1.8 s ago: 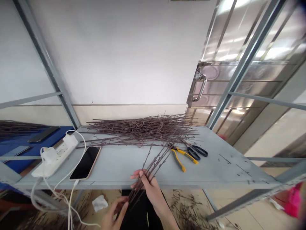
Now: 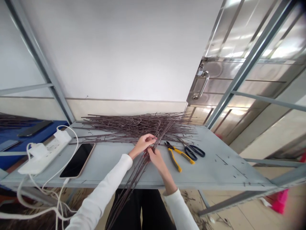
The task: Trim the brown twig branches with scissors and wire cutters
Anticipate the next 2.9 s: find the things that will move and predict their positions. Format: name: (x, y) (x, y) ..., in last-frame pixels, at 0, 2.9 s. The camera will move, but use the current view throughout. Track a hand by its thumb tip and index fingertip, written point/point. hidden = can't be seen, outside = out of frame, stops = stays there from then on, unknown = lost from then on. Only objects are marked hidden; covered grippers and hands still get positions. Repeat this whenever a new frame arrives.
small bunch of brown twigs: (146, 160) (161, 167)
dark-handled scissors: (189, 149) (189, 140)
left hand: (156, 140)/(155, 139) (146, 131)/(148, 139)
right hand: (147, 146)/(143, 152) (177, 138)/(177, 144)

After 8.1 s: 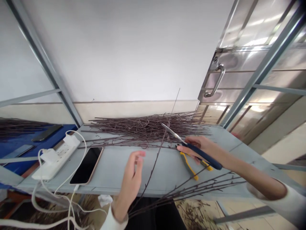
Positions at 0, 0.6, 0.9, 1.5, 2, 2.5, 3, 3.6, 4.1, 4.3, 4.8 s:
single brown twig: (156, 161) (158, 146) (159, 147) (163, 148) (159, 151) (155, 155) (155, 156) (156, 151) (151, 153) stops
dark-handled scissors: (189, 146) (186, 146) (187, 148) (191, 153) (189, 153) (188, 154) (184, 152) (183, 150) (176, 144) (176, 143) (180, 137)
left hand: (142, 161)/(144, 156) (164, 139)/(168, 141) (162, 144)/(167, 149) (162, 148)/(166, 158) (161, 150)/(166, 151) (157, 153)/(161, 151) (158, 158)/(161, 147) (158, 151)/(161, 144) (157, 144)/(161, 142) stops
right hand: (177, 151)/(191, 152) (176, 149)/(185, 151) unknown

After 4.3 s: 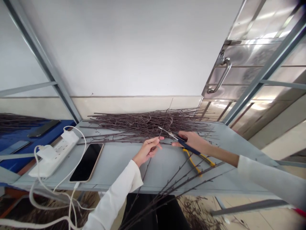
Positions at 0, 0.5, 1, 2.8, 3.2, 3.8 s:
single brown twig: (154, 147) (155, 147) (157, 148) (165, 145) stops
dark-handled scissors: (180, 139) (182, 132) (185, 133) hidden hidden (192, 139)
left hand: (160, 140)/(164, 138) (159, 140)/(164, 140) (161, 143)/(164, 145) (170, 143)/(173, 140) (171, 144)/(174, 141) (165, 146)/(169, 139)
right hand: (172, 143)/(184, 141) (183, 134)/(187, 134) (186, 134)/(190, 135) unknown

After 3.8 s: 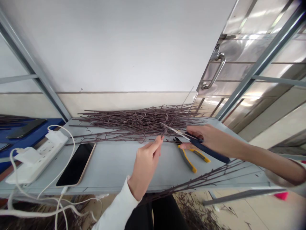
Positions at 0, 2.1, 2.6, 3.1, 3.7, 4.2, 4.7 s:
single brown twig: (159, 142) (153, 140) (158, 143) (164, 147) (162, 144) (159, 143) (158, 144)
dark-handled scissors: (192, 140) (251, 163) (246, 166) stops
yellow-handled wire cutters: (188, 153) (188, 153) (188, 153) (188, 153) (189, 149) (190, 143) (185, 141)
left hand: (160, 144)/(164, 137) (154, 143)/(157, 137) (157, 145)/(160, 139) (166, 150)/(170, 143) (161, 149)/(164, 142) (158, 146)/(162, 139) (158, 147)/(163, 140)
right hand: (179, 145)/(198, 140) (229, 154)/(239, 158) unknown

